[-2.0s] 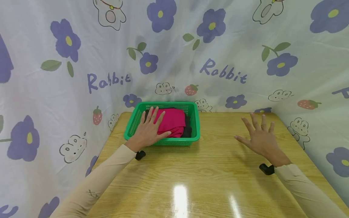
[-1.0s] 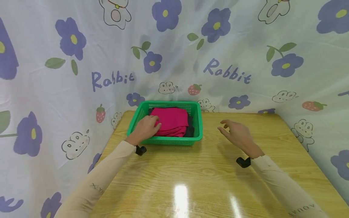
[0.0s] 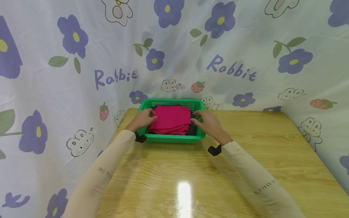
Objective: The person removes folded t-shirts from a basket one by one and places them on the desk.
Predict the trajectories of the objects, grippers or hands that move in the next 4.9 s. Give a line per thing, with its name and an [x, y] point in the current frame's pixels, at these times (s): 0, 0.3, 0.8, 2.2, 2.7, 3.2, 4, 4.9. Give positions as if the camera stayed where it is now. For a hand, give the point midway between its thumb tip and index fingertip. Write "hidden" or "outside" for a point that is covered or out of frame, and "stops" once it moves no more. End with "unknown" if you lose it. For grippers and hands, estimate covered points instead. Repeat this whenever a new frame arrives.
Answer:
right hand: [186, 118] [181, 118] [176, 118] [174, 118] [173, 118] [171, 119] [175, 116] [171, 120]

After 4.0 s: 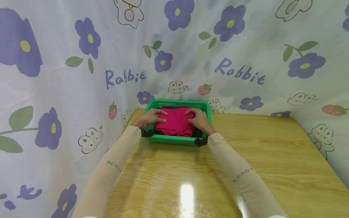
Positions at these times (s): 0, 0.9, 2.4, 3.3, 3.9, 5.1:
folded magenta t-shirt: [175, 121] [174, 121] [188, 109] [213, 106] [227, 109] [254, 118]
left hand: [161, 118] [160, 119] [170, 104] [194, 100] [209, 103] [236, 114]
right hand: [181, 117] [177, 121] [194, 106] [220, 103] [235, 107] [260, 117]

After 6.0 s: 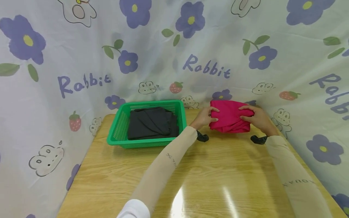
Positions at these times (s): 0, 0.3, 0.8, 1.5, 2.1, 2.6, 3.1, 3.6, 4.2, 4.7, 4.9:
folded magenta t-shirt: [230, 116] [231, 118] [230, 121] [228, 123] stops
left hand: [214, 116] [216, 118] [215, 122] [211, 126] [210, 124] [214, 118] [204, 113] [188, 113] [165, 114] [147, 116] [141, 116]
right hand: [235, 113] [236, 115] [234, 118] [233, 120] [237, 119] [226, 115] [214, 114] [200, 114] [182, 116] [169, 119] [164, 120]

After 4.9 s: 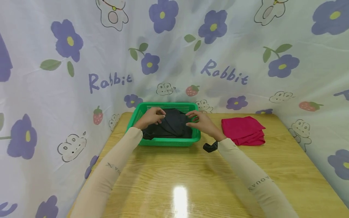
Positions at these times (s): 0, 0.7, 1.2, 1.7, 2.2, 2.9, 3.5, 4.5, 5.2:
folded dark gray t-shirt: [167, 124] [167, 124] [165, 124] [165, 123] [165, 124] [165, 123] [165, 123] [169, 119] [175, 118]
left hand: [159, 115] [145, 119] [147, 123] [147, 123] [146, 122] [147, 123] [148, 122] [149, 118] [154, 117]
right hand: [181, 120] [169, 125] [170, 126] [171, 126] [170, 125] [168, 126] [168, 124] [174, 118] [181, 117]

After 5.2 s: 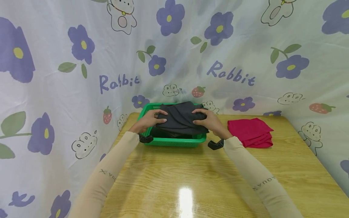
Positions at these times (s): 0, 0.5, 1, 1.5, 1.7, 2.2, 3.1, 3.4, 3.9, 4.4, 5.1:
folded dark gray t-shirt: [181, 118] [187, 118] [195, 118] [202, 119] [206, 120] [214, 123] [231, 131] [236, 134] [242, 141] [244, 149] [246, 159]
left hand: [160, 118] [165, 117] [173, 117] [180, 118] [182, 118] [190, 121] [207, 128] [213, 132] [218, 139] [222, 148] [225, 159]
right hand: [187, 117] [193, 118] [201, 118] [210, 120] [213, 121] [223, 124] [242, 134] [247, 139] [253, 146] [256, 153] [259, 163]

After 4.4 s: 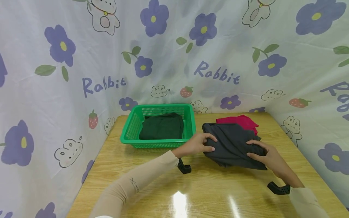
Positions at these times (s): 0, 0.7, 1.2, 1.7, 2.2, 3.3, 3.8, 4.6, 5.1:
folded dark gray t-shirt: [232, 145] [234, 155] [233, 157] stops
left hand: [211, 146] [214, 157] [214, 160] [213, 162] [212, 160] [211, 162] [207, 162] [198, 141] [181, 127]
right hand: [243, 149] [246, 159] [245, 161] [245, 162] [244, 160] [244, 161] [247, 152] [220, 134] [202, 129]

